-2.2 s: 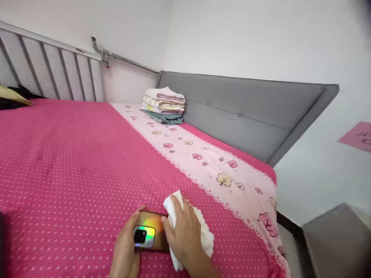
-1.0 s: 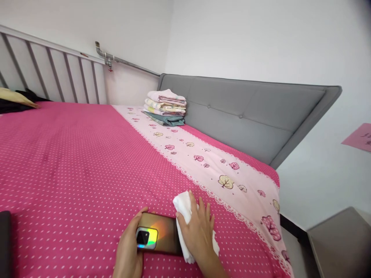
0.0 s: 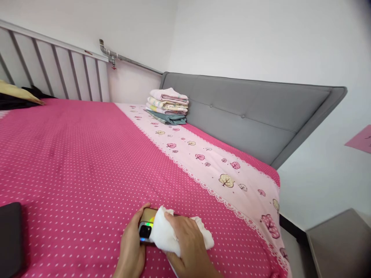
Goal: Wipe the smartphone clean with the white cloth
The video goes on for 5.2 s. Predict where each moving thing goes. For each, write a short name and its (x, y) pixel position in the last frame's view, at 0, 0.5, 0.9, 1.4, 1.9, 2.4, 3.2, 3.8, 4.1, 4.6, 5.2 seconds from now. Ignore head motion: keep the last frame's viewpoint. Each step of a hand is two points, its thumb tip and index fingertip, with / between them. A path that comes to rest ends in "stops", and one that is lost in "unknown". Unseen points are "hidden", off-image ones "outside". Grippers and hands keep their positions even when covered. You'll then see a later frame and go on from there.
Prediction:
smartphone with iridescent case: (148, 226) (162, 227) (153, 228) (163, 227) (166, 225) (160, 236) (151, 221) (156, 224) (157, 214) (154, 229) (154, 228)
white cleaning cloth: (173, 229) (191, 233) (170, 218) (198, 242) (210, 236) (215, 236) (215, 236) (208, 233) (200, 244) (203, 237) (205, 235)
left hand: (146, 210)/(148, 206) (148, 209)/(151, 203) (147, 209)/(151, 205) (142, 207)/(153, 204) (144, 198)/(151, 197) (142, 205)/(150, 202) (134, 203)/(164, 201) (141, 203)/(173, 207) (149, 207)/(167, 210) (150, 206)/(164, 208) (145, 203)/(166, 210)
right hand: (167, 248)/(165, 216) (192, 236)/(186, 208) (166, 216)/(167, 192) (197, 242)/(184, 217) (208, 223)/(210, 204) outside/(185, 226) (179, 238)/(189, 217) (199, 242)/(194, 244) (155, 242)/(151, 244) (173, 205)/(169, 210) (245, 220)/(254, 210)

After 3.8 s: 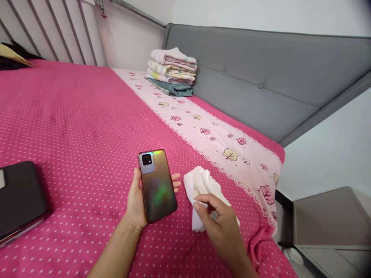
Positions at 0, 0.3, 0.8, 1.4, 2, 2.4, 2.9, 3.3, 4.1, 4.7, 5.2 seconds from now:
smartphone with iridescent case: (157, 186) (158, 178) (156, 190) (156, 189) (155, 189) (155, 189) (157, 189) (156, 195) (154, 180) stops
white cleaning cloth: (206, 195) (198, 203) (200, 197) (203, 196) (192, 202) (190, 197) (192, 187) (168, 170) (165, 193) (165, 198) (165, 197)
left hand: (142, 168)/(173, 173) (151, 172)/(167, 175) (151, 171)/(165, 174) (146, 169)/(166, 176) (146, 169)/(168, 177) (146, 169)/(170, 178) (145, 170)/(167, 176) (148, 171)/(162, 172) (147, 172)/(160, 182) (149, 171)/(166, 176) (150, 171)/(165, 175)
right hand: (197, 201)/(193, 202) (157, 199)/(153, 201) (174, 172)/(170, 175) (243, 186)/(254, 178) (183, 185)/(198, 164) (181, 183)/(198, 167) (188, 179)/(189, 157) (151, 177)/(154, 161) (148, 204)/(160, 200) (152, 211)/(170, 208) (154, 209)/(169, 204)

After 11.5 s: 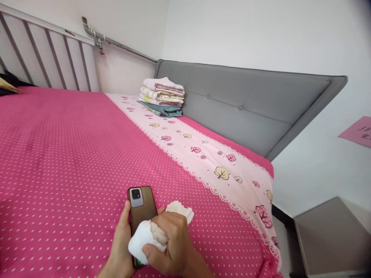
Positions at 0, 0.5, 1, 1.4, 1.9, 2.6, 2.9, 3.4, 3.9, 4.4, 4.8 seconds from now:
right hand: (142, 250)/(155, 241) (142, 250)/(154, 241) (142, 250)/(154, 241) (142, 250)/(155, 241) (142, 251)/(154, 241) (142, 251)/(156, 240) (143, 252)/(156, 240) (142, 253)/(150, 236) stops

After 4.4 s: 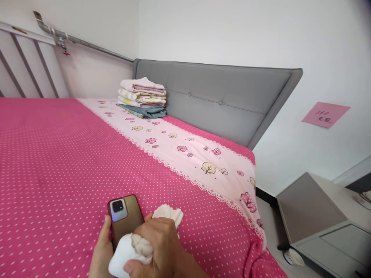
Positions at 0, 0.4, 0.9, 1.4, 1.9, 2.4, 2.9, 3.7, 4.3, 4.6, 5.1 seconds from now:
white cleaning cloth: (139, 246) (139, 246) (139, 246) (139, 246) (139, 247) (135, 256) (136, 254) stops
left hand: (121, 218)/(141, 214) (122, 218)/(141, 214) (121, 217)/(141, 213) (120, 218)/(142, 213) (119, 217)/(141, 215) (119, 219)/(138, 216) (121, 218)/(139, 213) (121, 221)/(133, 220) (121, 219)/(139, 212) stops
right hand: (120, 274)/(139, 252) (121, 276)/(138, 252) (121, 275)/(136, 249) (121, 274)/(135, 249) (123, 275)/(136, 250) outside/(125, 248) outside/(126, 245) outside/(126, 245) outside/(125, 244) outside/(126, 244) outside/(126, 245)

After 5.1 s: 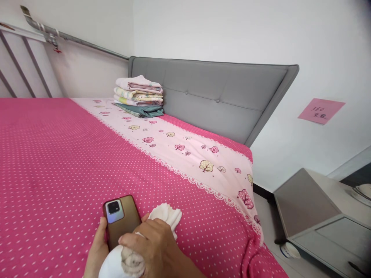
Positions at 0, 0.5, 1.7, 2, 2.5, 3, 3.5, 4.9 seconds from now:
left hand: (118, 221)/(136, 211) (118, 221)/(135, 211) (115, 221)/(133, 219) (115, 220)/(136, 217) stops

